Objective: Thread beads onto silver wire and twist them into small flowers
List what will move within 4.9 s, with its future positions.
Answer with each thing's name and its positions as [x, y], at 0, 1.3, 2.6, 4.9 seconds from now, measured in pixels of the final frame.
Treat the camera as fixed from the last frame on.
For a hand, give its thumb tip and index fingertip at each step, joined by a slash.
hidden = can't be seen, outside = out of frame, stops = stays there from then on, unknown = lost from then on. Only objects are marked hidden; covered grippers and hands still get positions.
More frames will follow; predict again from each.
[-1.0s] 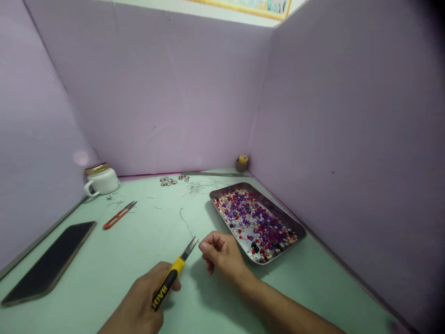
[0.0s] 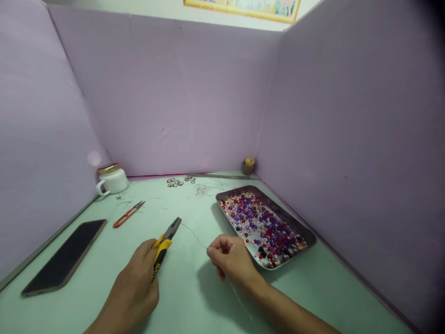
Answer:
yellow and black pliers: [164, 245] [177, 266] [176, 280] [182, 279]
left hand: [149, 274]/[165, 252] [156, 311]/[188, 272] [163, 326]/[174, 309] [172, 328]/[192, 287]
right hand: [209, 251]/[212, 255] [212, 242]/[212, 246] [217, 245]/[215, 253] [212, 248]/[212, 257]

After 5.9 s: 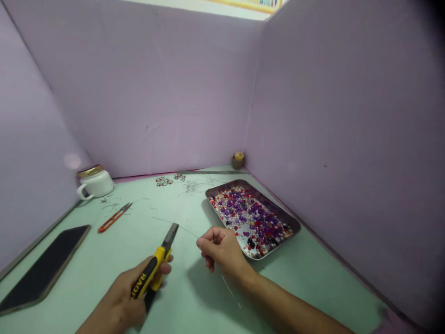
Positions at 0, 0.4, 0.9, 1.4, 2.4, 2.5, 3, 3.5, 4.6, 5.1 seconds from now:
yellow and black pliers: [156, 262] [169, 275] [169, 281] [155, 267] [160, 268] [161, 269] [165, 271] [154, 255] [163, 265] [101, 239]
thin silver wire: [197, 238] [195, 240] [193, 243] [192, 248] [196, 242] [193, 242] [195, 243] [198, 242] [199, 242] [197, 246]
left hand: [147, 307]/[171, 273] [147, 326]/[179, 279] [151, 329]/[173, 300] [134, 309]/[156, 286] [142, 313]/[165, 286] [141, 315]/[164, 290] [139, 320]/[156, 299] [141, 294]/[158, 269] [143, 315]/[163, 287] [115, 269]/[123, 246]
right hand: [197, 241]/[203, 245] [195, 242]/[201, 246] [193, 247]/[198, 251] [191, 251]/[196, 255] [193, 244]/[199, 249] [192, 244]/[197, 251] [195, 246]/[200, 252] [196, 244]/[200, 251] [197, 245]/[201, 249] [200, 248]/[203, 255]

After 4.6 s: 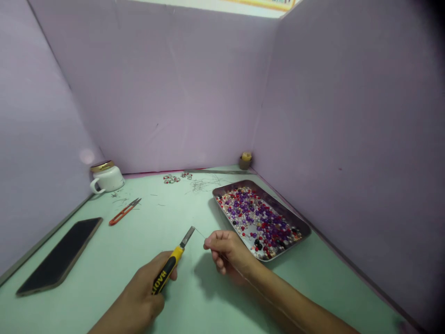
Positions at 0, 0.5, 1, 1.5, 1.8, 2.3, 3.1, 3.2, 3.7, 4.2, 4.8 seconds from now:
yellow and black pliers: [172, 260] [115, 231] [171, 270] [171, 269] [170, 268] [171, 268] [174, 268] [174, 267] [127, 236] [176, 266] [169, 260]
thin silver wire: [207, 239] [205, 243] [205, 240] [205, 242] [205, 241] [205, 244] [205, 242] [204, 243] [207, 241] [206, 241] [202, 247]
left hand: [153, 306]/[171, 280] [126, 260]/[134, 239] [174, 295]/[178, 285] [177, 280]/[173, 282] [176, 289]/[176, 285] [159, 308]/[174, 292] [157, 309]/[178, 286] [156, 310]/[177, 290] [141, 261]/[144, 246] [163, 305]/[179, 281] [154, 300]/[170, 281]
right hand: [205, 243]/[208, 247] [207, 246]/[210, 252] [208, 246]/[211, 255] [209, 246]/[211, 255] [209, 245]/[210, 254] [208, 248]/[209, 257] [204, 245]/[209, 251] [204, 247]/[209, 253] [208, 245]/[211, 253] [206, 244]/[210, 249] [199, 252]/[205, 259]

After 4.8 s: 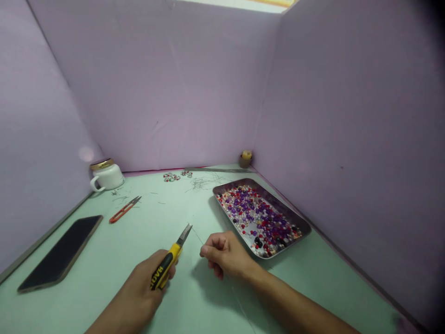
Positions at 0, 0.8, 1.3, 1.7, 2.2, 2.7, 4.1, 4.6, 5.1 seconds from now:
yellow and black pliers: [170, 257] [174, 261] [167, 254] [161, 248] [148, 251] [147, 250] [148, 246] stops
thin silver wire: [203, 245] [205, 238] [203, 240] [203, 244] [198, 243] [198, 246] [199, 243] [200, 238] [202, 236]
left hand: [155, 297]/[171, 278] [153, 306]/[181, 268] [153, 295]/[171, 277] [151, 285]/[163, 269] [145, 274]/[156, 259] [148, 274]/[157, 259] [147, 265]/[150, 255] [145, 257]/[148, 253] [147, 256]/[154, 249]
right hand: [200, 250]/[206, 256] [205, 240]/[205, 248] [202, 242]/[203, 252] [200, 250]/[203, 255] [202, 252]/[199, 238] [204, 253]/[201, 253] [203, 246]/[204, 254] [205, 242]/[202, 250] [208, 239]/[204, 241]

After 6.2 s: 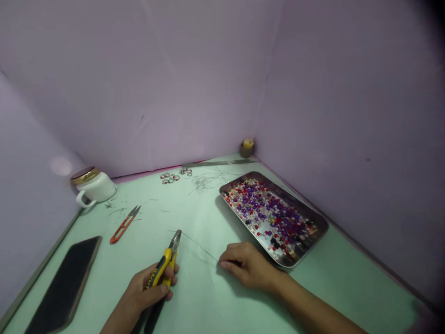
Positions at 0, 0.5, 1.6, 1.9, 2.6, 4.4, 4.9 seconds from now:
yellow and black pliers: [165, 266] [184, 278] [180, 273] [194, 290] [198, 291] hidden hidden
thin silver wire: [218, 262] [220, 268] [223, 263] [223, 258] [221, 260] [228, 262] [225, 261]
left hand: [170, 285]/[172, 277] [190, 304]/[193, 291] [186, 302]/[191, 282] outside/[206, 296] outside/[205, 311] unknown
right hand: [224, 263]/[221, 269] [222, 270]/[221, 275] [223, 267]/[226, 270] [225, 262]/[227, 266] [223, 265]/[225, 268] [230, 266]/[231, 270] [227, 265]/[228, 268]

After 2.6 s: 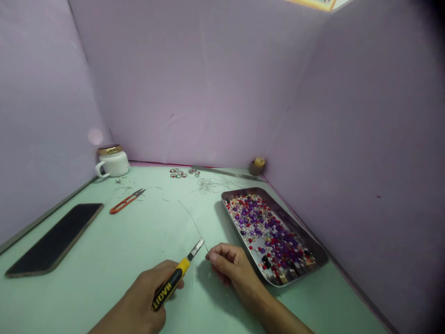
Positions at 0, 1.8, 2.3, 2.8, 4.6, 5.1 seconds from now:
yellow and black pliers: [177, 274] hidden hidden hidden [155, 251] [174, 276]
thin silver wire: [208, 251] [214, 255] [211, 253] [212, 260] [214, 253] [210, 257]
right hand: [209, 254]/[209, 262] [215, 257]/[215, 264] [212, 257]/[212, 262] [214, 264]/[214, 268] [212, 258]/[217, 263] [210, 264]/[215, 270]

